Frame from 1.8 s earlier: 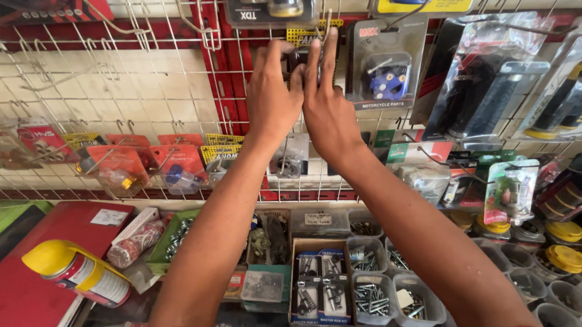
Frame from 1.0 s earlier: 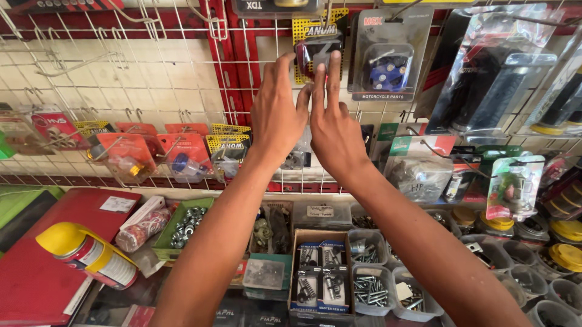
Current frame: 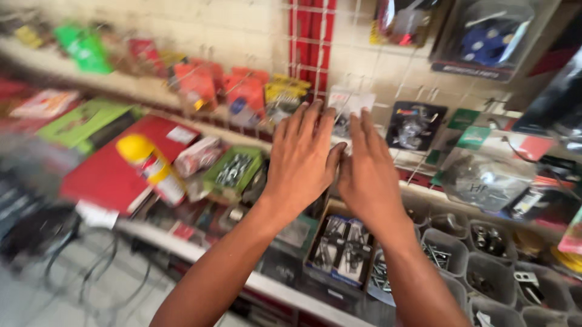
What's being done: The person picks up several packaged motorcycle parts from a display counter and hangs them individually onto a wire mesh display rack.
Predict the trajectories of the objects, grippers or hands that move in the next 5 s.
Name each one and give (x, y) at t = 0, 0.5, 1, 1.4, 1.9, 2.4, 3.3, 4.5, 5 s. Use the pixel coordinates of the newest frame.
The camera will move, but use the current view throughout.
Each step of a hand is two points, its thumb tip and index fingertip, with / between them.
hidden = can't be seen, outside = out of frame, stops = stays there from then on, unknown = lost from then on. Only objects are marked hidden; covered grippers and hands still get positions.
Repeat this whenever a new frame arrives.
left hand: (338, 147)/(329, 108) (317, 244)/(292, 214) outside unknown
right hand: (347, 158)/(356, 115) (329, 247)/(317, 207) outside unknown

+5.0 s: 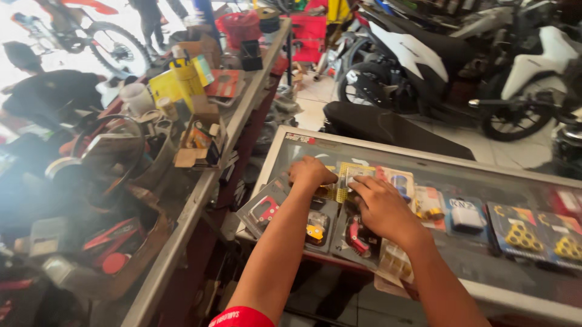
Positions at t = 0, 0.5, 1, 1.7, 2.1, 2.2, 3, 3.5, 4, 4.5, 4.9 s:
yellow ANOM pack with gold part: (326, 182) (339, 182) (363, 137) (581, 319) outside outside outside hidden hidden hidden hidden
left hand: (335, 180)/(303, 163) (344, 168)/(318, 156) (377, 145)/(347, 130) (565, 324)/(532, 278) outside outside outside outside unknown
right hand: (359, 200)/(352, 185) (380, 202)/(371, 185) (402, 204)/(399, 186) outside outside outside outside unknown

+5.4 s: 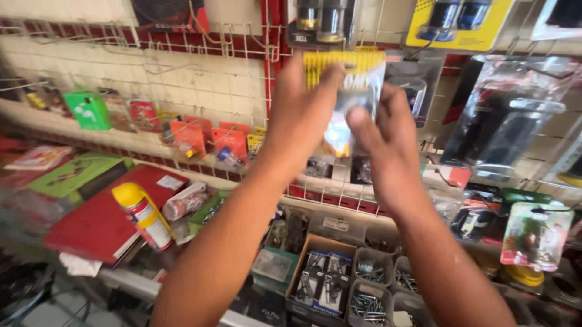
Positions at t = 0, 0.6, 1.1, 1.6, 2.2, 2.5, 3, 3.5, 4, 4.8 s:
yellow ANOM pack with gold part: (344, 102) (347, 77) (346, 92) (348, 82) (347, 82) (349, 80) (348, 80) (346, 80) (345, 80) (351, 84)
TDX handlebar grip pack: (320, 20) (320, 20) (320, 20) (320, 20) (320, 20) (309, 31) (306, 34) (317, 36) (318, 33) (323, 43)
left hand: (338, 67)/(336, 60) (340, 35)/(339, 35) (335, 61)/(339, 63) (339, 63)/(327, 70) (324, 51)/(331, 58) (309, 37)/(314, 46) (291, 36)/(304, 44) (309, 42)/(322, 53) (320, 49)/(328, 65) (352, 104)/(330, 77)
right hand: (357, 112)/(362, 92) (359, 72)/(359, 62) (350, 83)/(355, 77) (343, 83)/(373, 71) (337, 118)/(335, 72) (357, 117)/(338, 72) (356, 116)/(339, 72) (360, 119)/(342, 68) (363, 123)/(347, 79) (403, 121)/(389, 89)

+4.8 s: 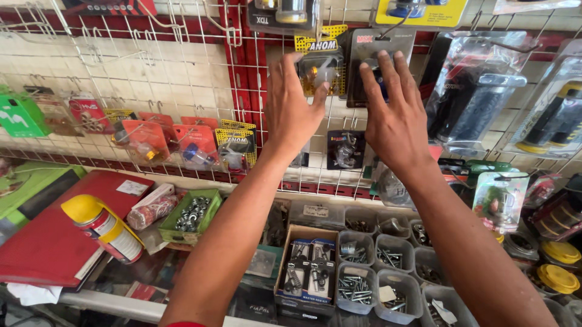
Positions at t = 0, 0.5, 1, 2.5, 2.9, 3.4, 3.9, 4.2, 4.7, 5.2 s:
left hand: (325, 86)/(299, 56) (325, 92)/(297, 60) (308, 165)/(301, 130) unknown
right hand: (381, 100)/(366, 66) (370, 109)/(362, 73) (325, 171)/(321, 137) unknown

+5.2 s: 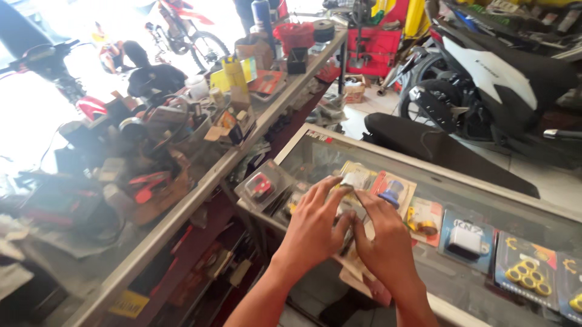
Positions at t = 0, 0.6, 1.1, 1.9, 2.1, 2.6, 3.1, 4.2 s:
yellow ANOM pack with silver part: (356, 178) (356, 178) (366, 162) (367, 142) (390, 163) (466, 294) outside outside
left hand: (349, 216)/(345, 189) (363, 180)/(339, 169) (381, 179)/(372, 178) (382, 164)/(370, 153) (399, 199)/(392, 181) outside/(458, 286) outside outside
right hand: (355, 218)/(358, 191) (368, 194)/(369, 176) (380, 184)/(379, 169) (402, 177)/(413, 161) (434, 205)/(449, 188) outside outside outside

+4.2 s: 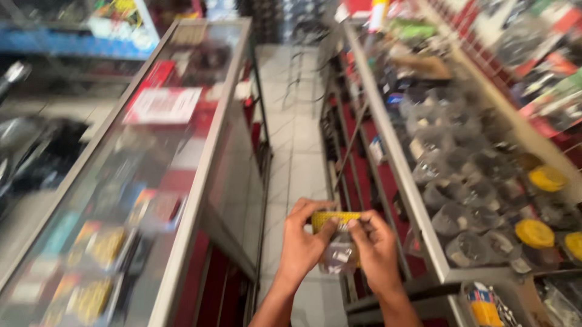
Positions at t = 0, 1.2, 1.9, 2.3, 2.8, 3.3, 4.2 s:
yellow ANOM pack with silver part: (337, 241) (346, 97) (351, 52) (339, 26) (350, 6) outside outside
left hand: (334, 221)/(332, 210) (343, 82)/(343, 78) (355, 45)/(354, 47) (341, 10)/(343, 19) outside/(351, 2) outside outside
right hand: (352, 222)/(350, 225) (350, 93)/(349, 96) (357, 46)/(357, 49) (347, 21)/(347, 24) (359, 0)/(359, 2) outside outside

